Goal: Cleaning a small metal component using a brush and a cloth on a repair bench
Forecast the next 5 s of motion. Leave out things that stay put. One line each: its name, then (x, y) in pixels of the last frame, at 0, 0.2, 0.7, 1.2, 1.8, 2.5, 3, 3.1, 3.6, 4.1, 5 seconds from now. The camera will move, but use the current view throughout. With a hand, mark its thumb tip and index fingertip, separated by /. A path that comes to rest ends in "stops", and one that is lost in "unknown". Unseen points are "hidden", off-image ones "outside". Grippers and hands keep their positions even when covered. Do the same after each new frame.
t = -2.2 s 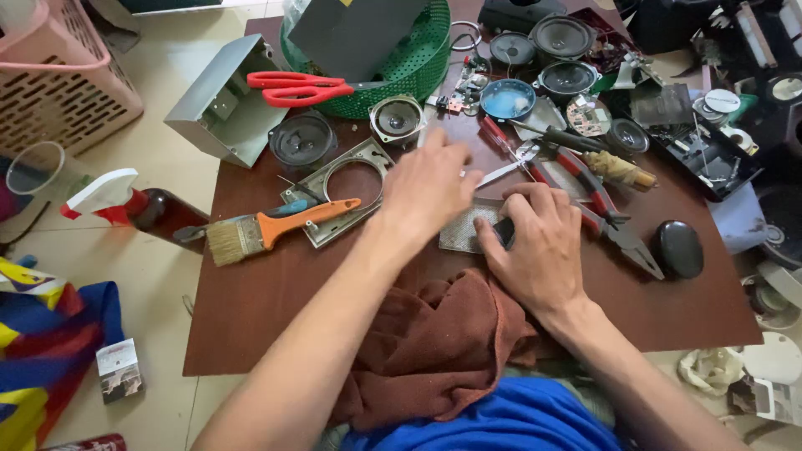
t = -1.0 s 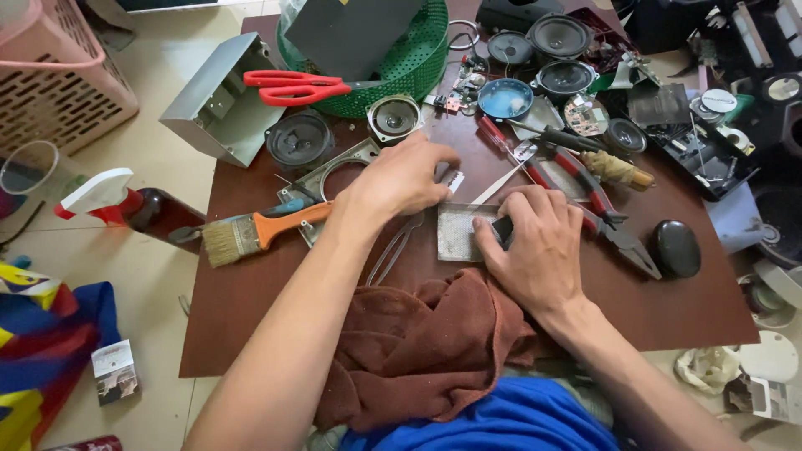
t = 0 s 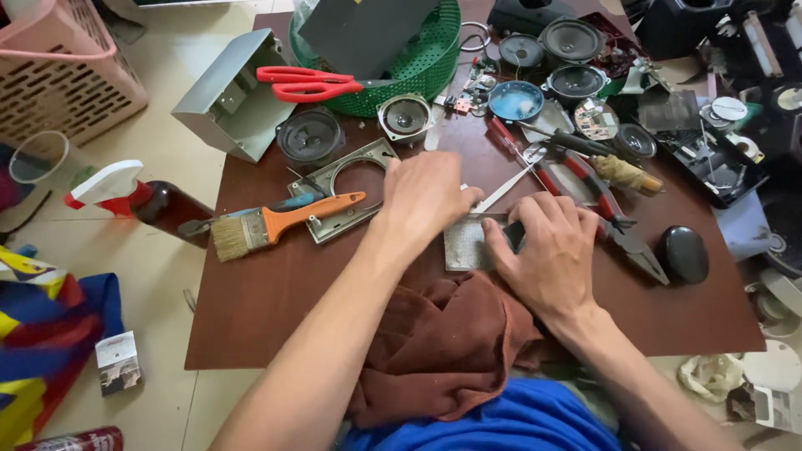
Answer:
rectangular metal mesh grille: (474, 243) (478, 254) (478, 254) (478, 254) (478, 254) (478, 254) (478, 254) (478, 254) (478, 254) (478, 254) (495, 248)
metal tweezers: (505, 188) (507, 184) (453, 170) (411, 186) (435, 209) (442, 209) (439, 206) (438, 207) (443, 207) (424, 178) (444, 155)
small razor blade: (466, 189) (467, 194) (470, 210) (469, 197) (477, 209) (477, 209) (477, 209) (477, 210) (478, 208) (489, 191) hidden
left hand: (474, 194)/(451, 187) (496, 203)/(478, 198) (458, 198)/(443, 197) (407, 197)/(406, 186) (417, 214)/(425, 210) (428, 214)/(432, 212) (422, 216)/(424, 203) (418, 214)/(419, 201) (430, 215)/(437, 208) (414, 195)/(415, 181) (425, 190)/(430, 200)
right hand: (488, 226)/(516, 230) (496, 228)/(519, 234) (486, 217)/(503, 214) (478, 206)/(488, 198) (485, 206)/(499, 202) (486, 207)/(497, 204) (485, 207)/(503, 203) (485, 207)/(502, 204) (487, 208)/(499, 203) (503, 198)/(520, 200) (483, 292)/(521, 254)

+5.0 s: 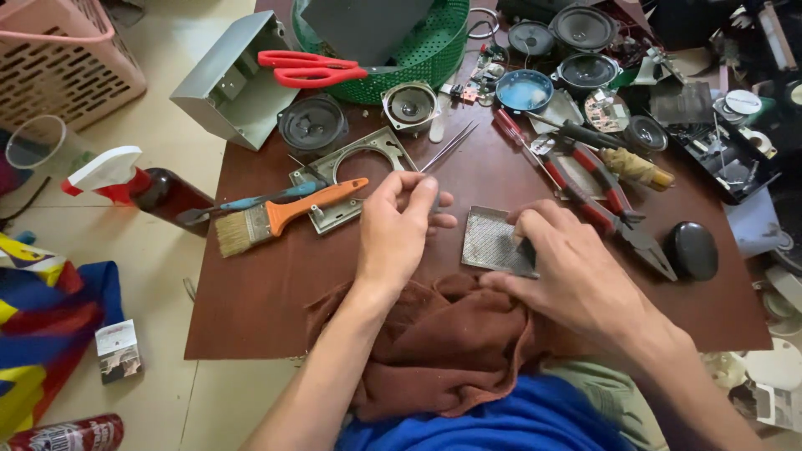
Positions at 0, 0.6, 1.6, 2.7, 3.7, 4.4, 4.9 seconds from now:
rectangular metal mesh grille: (504, 243) (493, 208) (496, 205) stops
left hand: (431, 181)/(436, 192) (423, 175)/(431, 177) (439, 183)/(441, 179) (450, 189)/(444, 191) stops
right hand: (488, 286)/(528, 249) (487, 237)/(505, 218) (482, 228)/(526, 217) (485, 229)/(526, 226) stops

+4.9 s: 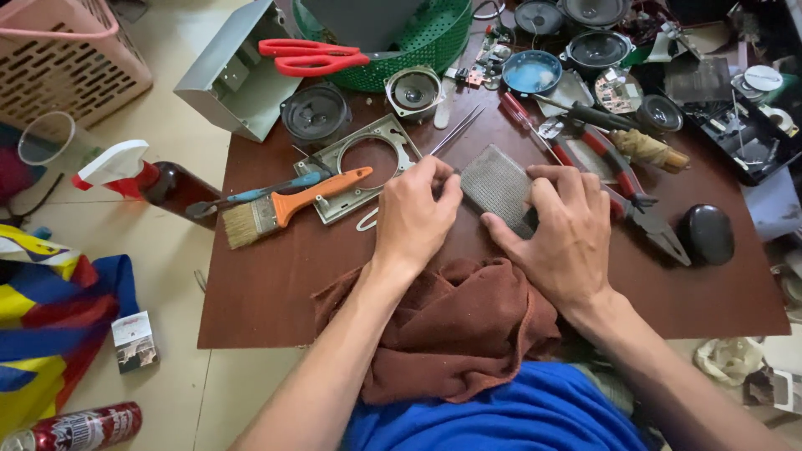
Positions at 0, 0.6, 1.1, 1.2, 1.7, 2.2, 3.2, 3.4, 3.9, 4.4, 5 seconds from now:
small razor blade: (456, 172) (455, 168) (453, 168) (457, 174) (435, 159) (435, 155) (456, 183) stops
left hand: (455, 179)/(451, 177) (453, 175)/(449, 174) (453, 176)/(448, 175) (455, 181)/(452, 180) (439, 164)/(438, 161) (433, 162)/(436, 157) (455, 188)/(454, 191) stops
right hand: (490, 216)/(533, 212) (491, 215)/(534, 214) (493, 216)/(534, 213) (492, 217)/(532, 211) (497, 213)/(529, 201) (499, 201)/(504, 219) (471, 213)/(514, 200) (467, 213)/(515, 203) (470, 211)/(516, 202) (471, 212)/(516, 203) (476, 205)/(514, 202)

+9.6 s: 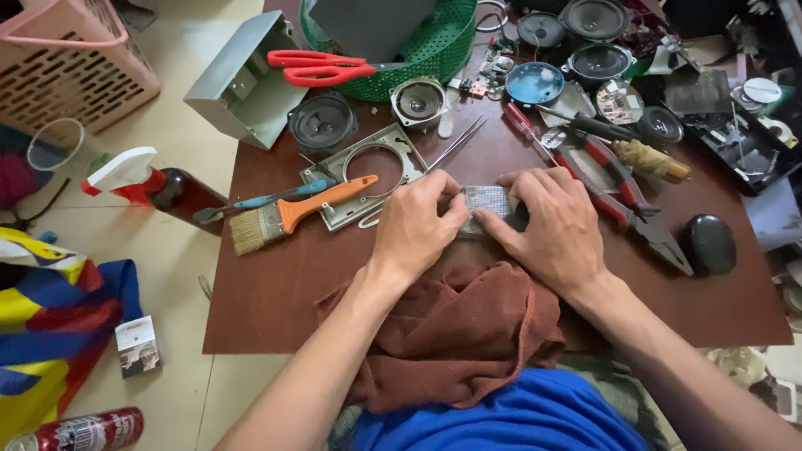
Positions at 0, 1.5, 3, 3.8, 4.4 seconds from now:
small razor blade: (464, 192) (465, 195) (466, 194) (466, 192) (444, 190)
left hand: (460, 197)/(456, 198) (464, 203)/(458, 203) (464, 200)/(460, 201) (465, 199)/(459, 200) (443, 178)/(439, 178)

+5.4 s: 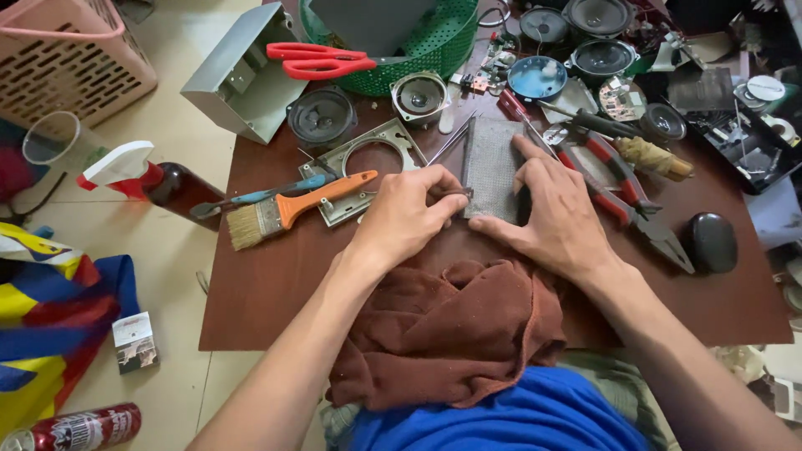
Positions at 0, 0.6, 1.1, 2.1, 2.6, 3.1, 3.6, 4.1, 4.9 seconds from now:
rectangular metal mesh grille: (494, 169) (486, 166) (506, 169) (505, 162) (507, 162) (506, 163) (506, 163) (505, 150) (495, 156)
small razor blade: (467, 193) (470, 189) (474, 186) (470, 191) (473, 187) (473, 189) (474, 194) (476, 192) (476, 170)
left hand: (461, 198)/(462, 196) (463, 199)/(467, 194) (468, 184)/(473, 186) (471, 191)/(464, 196) (475, 189)/(467, 194) (476, 194)/(466, 200) (475, 196)/(464, 201) (476, 195)/(468, 197) (472, 177)/(471, 170)
right hand: (477, 226)/(522, 195) (495, 177)/(533, 173) (503, 168)/(542, 179) (502, 163)/(542, 163) (501, 163)/(540, 161) (498, 165)/(538, 162) (502, 163)/(539, 161) (498, 158)/(542, 156) (497, 168)/(527, 165)

